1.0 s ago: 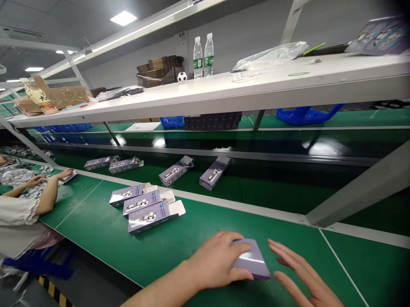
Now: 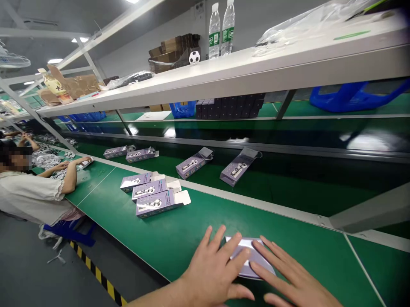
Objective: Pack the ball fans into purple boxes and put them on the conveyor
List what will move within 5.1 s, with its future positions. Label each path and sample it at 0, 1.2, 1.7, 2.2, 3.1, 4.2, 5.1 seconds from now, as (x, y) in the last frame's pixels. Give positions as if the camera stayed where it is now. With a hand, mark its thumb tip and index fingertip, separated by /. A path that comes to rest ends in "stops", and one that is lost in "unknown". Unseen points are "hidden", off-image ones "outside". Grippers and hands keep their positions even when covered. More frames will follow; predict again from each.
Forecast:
purple ball fan box: (238, 168) (238, 168) (285, 149) (266, 224) (238, 233) (277, 238) (271, 242)
left hand: (253, 291)/(249, 250) (266, 199)/(250, 178) (281, 174)/(272, 159) (247, 246)/(255, 233) (256, 268)/(248, 224) (253, 238)/(250, 220) (257, 271)/(257, 254)

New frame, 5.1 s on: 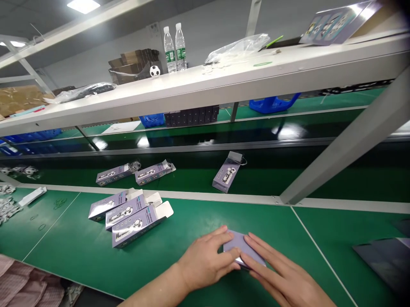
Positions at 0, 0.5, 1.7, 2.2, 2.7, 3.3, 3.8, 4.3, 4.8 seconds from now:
purple ball fan box: (227, 173) (227, 173) (258, 171) (241, 185) (207, 257) (205, 264) (178, 258) (190, 262) (202, 266)
left hand: (240, 270)/(237, 252) (234, 278)/(239, 260) (267, 176)/(255, 160) (249, 202)/(249, 190) (236, 274)/(233, 257) (230, 266)/(230, 257) (233, 268)/(232, 255) unknown
right hand: (259, 271)/(241, 255) (263, 284)/(243, 265) unknown

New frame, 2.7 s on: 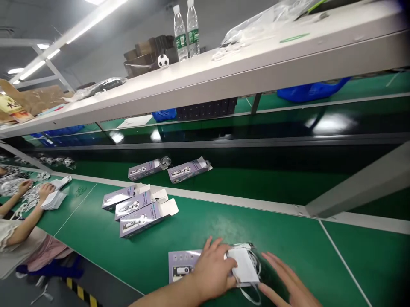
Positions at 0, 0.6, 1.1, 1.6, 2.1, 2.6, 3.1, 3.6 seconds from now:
purple ball fan box: (205, 267) (200, 280) (167, 268) (179, 274) (193, 282) (195, 254) (226, 259) (225, 301)
left hand: (240, 284)/(238, 266) (234, 275)/(235, 265) (237, 277)/(237, 263) unknown
right hand: (259, 281)/(257, 253) (262, 252)/(252, 248) unknown

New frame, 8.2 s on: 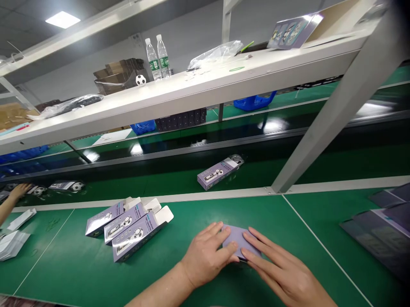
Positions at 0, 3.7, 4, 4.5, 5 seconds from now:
purple ball fan box: (217, 173) (250, 248) (250, 245) (254, 255) (250, 248)
left hand: (241, 264)/(237, 245) (231, 233)/(226, 219) (243, 250)/(235, 220) (253, 284)/(246, 243) (252, 266)/(249, 243)
right hand: (258, 263)/(242, 252) (262, 244)/(253, 228) (253, 237)/(251, 220) (263, 279)/(250, 249) (267, 266)/(249, 251)

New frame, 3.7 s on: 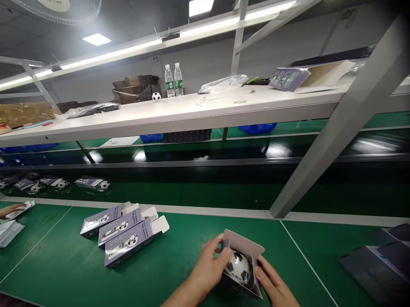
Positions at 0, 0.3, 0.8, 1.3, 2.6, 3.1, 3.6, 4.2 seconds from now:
purple ball fan box: (242, 264) (243, 260) (245, 269) (242, 260) (319, 243) hidden hidden hidden
purple ball fan box: (130, 242) (130, 242) (130, 242) (130, 242) (130, 242) (130, 242) (205, 229) (250, 253)
left hand: (225, 249)/(222, 234) (236, 268)/(230, 237) (243, 304)/(239, 261) (243, 282)/(242, 261) (222, 240)/(213, 216) unknown
right hand: (256, 266)/(248, 248) (247, 255)/(246, 239) (253, 301)/(243, 267) (259, 287)/(241, 268) (325, 287)/(306, 241) unknown

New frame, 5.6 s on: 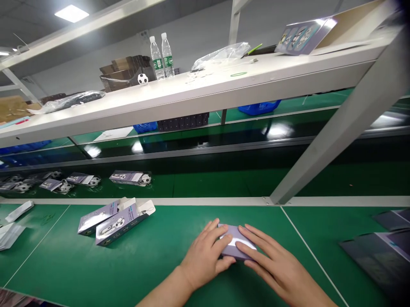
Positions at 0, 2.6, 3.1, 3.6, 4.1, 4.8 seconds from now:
purple ball fan box: (236, 242) (324, 256) stops
purple ball fan box: (119, 223) (219, 245) (218, 267) (218, 269) (214, 264) (217, 265)
left hand: (236, 261)/(233, 239) (204, 251)/(204, 231) (219, 257)/(213, 232) (215, 261)/(224, 248) (225, 286)/(220, 247) (226, 292)/(224, 253)
right hand: (249, 261)/(235, 243) (240, 256)/(237, 235) (223, 253)/(221, 235) (241, 261)/(226, 253) (235, 279)/(222, 263) (242, 288)/(222, 268)

